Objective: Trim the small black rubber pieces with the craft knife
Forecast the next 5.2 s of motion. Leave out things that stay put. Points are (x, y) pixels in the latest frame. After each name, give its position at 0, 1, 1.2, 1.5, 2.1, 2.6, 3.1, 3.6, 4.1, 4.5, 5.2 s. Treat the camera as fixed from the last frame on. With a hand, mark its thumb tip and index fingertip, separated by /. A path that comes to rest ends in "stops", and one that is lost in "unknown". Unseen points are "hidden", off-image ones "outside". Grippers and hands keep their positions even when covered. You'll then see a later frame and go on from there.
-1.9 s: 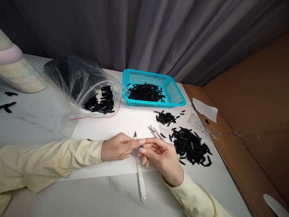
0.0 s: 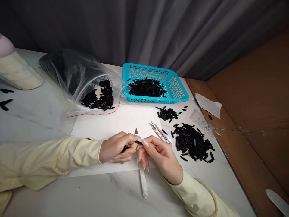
handful of black rubber pieces: (125, 148) (124, 148) (124, 149) (124, 148) (124, 148) (123, 142) (121, 147) (121, 150) (120, 154) (124, 148) (123, 147)
small black rubber piece: (139, 142) (140, 142) (140, 141) (140, 142) (142, 143) (156, 101) hidden hidden hidden hidden hidden
small black rubber piece: hidden hidden hidden hidden hidden hidden hidden hidden (148, 139) (142, 144) (142, 142)
left hand: (140, 137)/(123, 152) (140, 137)/(127, 152) (140, 136)/(127, 150) (138, 137)/(128, 151) (139, 140)/(132, 150) (138, 126)/(135, 144) (141, 124)/(118, 147) (142, 123)/(120, 149) (145, 135)/(140, 166) (144, 136)/(132, 150) (143, 135)/(129, 150)
right hand: (144, 141)/(141, 150) (145, 143)/(142, 148) (144, 144)/(142, 147) (144, 145)/(141, 145) (143, 148)/(142, 142) (160, 103)/(160, 99) (132, 146)/(120, 147) (129, 149)/(119, 150) (148, 142)/(156, 146) (143, 145)/(145, 148) (146, 141)/(143, 149)

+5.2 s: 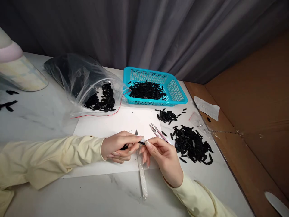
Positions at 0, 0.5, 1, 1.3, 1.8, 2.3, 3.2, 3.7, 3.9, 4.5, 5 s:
handful of black rubber pieces: (124, 147) (123, 147) (124, 146) (124, 146) (124, 147) (124, 147) (124, 147) (123, 147) (123, 147) (123, 143) (122, 139)
small black rubber piece: (142, 143) (143, 142) (142, 142) (143, 141) (144, 143) (143, 144) (142, 144) (143, 145) (143, 146) (154, 120) hidden
left hand: (143, 136)/(130, 151) (142, 135)/(132, 151) (144, 137)/(130, 151) (144, 137)/(133, 150) (143, 140)/(135, 151) (144, 141)/(135, 152) (141, 139)/(132, 154) (142, 138)/(132, 153) (142, 142)/(132, 152) (139, 129)/(133, 145) (136, 122)/(134, 132)
right hand: (146, 142)/(143, 149) (147, 145)/(143, 145) (148, 144)/(142, 144) (147, 144)/(143, 143) (147, 145)/(145, 143) (147, 146)/(148, 140) (148, 144)/(147, 139) (147, 150)/(150, 138) (146, 150)/(150, 138) (159, 123)/(160, 118) (122, 162)/(112, 155)

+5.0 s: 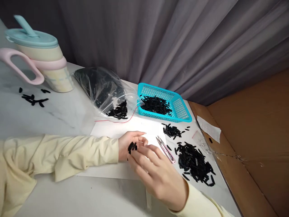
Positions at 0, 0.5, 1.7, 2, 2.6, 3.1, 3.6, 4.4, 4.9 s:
handful of black rubber pieces: (132, 147) (133, 150) (137, 159) (137, 159) (135, 159) hidden hidden hidden hidden
small black rubber piece: hidden (146, 159) (153, 156) (153, 156) (153, 159) (156, 157) (155, 161) stops
left hand: (146, 133)/(144, 142) (151, 140)/(147, 148) (154, 152)/(139, 164) (153, 150)/(139, 163) (150, 151)/(143, 166) (159, 160)/(147, 170) (157, 163)/(145, 172) (150, 159)/(152, 171) (151, 160)/(150, 172)
right hand: (138, 167)/(128, 160) (148, 158)/(144, 159) (157, 154)/(153, 161) (158, 154)/(153, 162) (158, 154)/(153, 161) (159, 154)/(156, 162) (158, 157)/(154, 169) (158, 155)/(158, 169) (157, 155)/(159, 170)

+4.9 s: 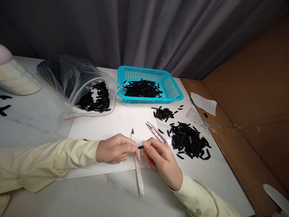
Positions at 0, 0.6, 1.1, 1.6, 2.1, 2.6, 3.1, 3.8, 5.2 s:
small black rubber piece: (140, 147) (140, 148) (142, 144) (139, 145) (141, 146) (140, 145) (138, 144) (138, 145) (135, 139)
left hand: (138, 148)/(138, 161) (137, 149)/(133, 161) (142, 143)/(134, 155) (140, 142)/(129, 154) (140, 143)/(130, 154) (136, 142)/(131, 154) (135, 137)/(128, 156) (135, 142)/(132, 151) (139, 138)/(136, 150)
right hand: (143, 142)/(147, 156) (142, 141)/(147, 156) (143, 139)/(142, 152) (143, 140)/(141, 156) (144, 143)/(142, 153) (146, 143)/(141, 152) (144, 143)/(143, 153) (141, 147)/(140, 149) (152, 141)/(152, 148)

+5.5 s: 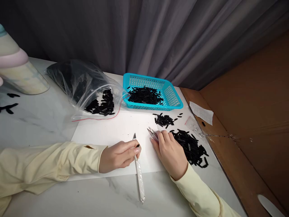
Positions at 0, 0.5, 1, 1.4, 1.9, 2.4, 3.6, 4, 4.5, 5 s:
pink thread snips: (154, 135) (160, 139) (154, 157) (154, 157) (154, 157) (153, 157) (159, 153) (152, 141) (151, 139) (145, 132)
small black rubber piece: (138, 146) (140, 148) (141, 153) (141, 154) (141, 155) (141, 155) (141, 156) (149, 121) hidden hidden
left hand: (142, 147)/(135, 159) (141, 150)/(139, 160) (139, 154)/(144, 159) (139, 155)/(141, 162) (137, 156)/(142, 162) (138, 156)/(144, 161) (140, 158)/(142, 163) (149, 123)/(151, 123) (157, 103)/(160, 106) (145, 110)/(143, 111)
right hand: (154, 137)/(157, 135) (163, 134)/(161, 142) (147, 164)/(152, 166) (147, 163)/(151, 165) (148, 163)/(150, 164) (147, 163)/(147, 163) (153, 157)/(152, 155) (151, 142)/(151, 138) (146, 142)/(150, 135) (136, 129)/(129, 118)

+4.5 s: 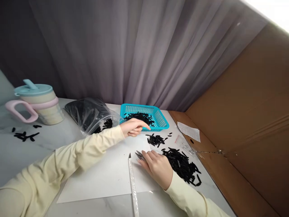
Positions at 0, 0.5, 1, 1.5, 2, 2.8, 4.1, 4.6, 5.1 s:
pink thread snips: (142, 157) (138, 150) stops
handful of black rubber pieces: hidden (127, 140) (116, 153) (109, 155) (112, 157) stops
left hand: (144, 125)/(147, 128) (136, 132)/(134, 132) (131, 140)/(133, 150) (127, 151)/(115, 158) (130, 150)/(116, 160) (130, 150)/(117, 158) (129, 150)/(117, 162) (128, 152)/(115, 168) (128, 153)/(117, 166)
right hand: (138, 159)/(142, 153) (128, 146)/(124, 137) (127, 149)/(124, 149) (127, 155)/(128, 160) (128, 156)/(128, 155) (132, 152)/(130, 158) (130, 155)/(128, 160) (130, 152)/(129, 162) (130, 152)/(129, 162)

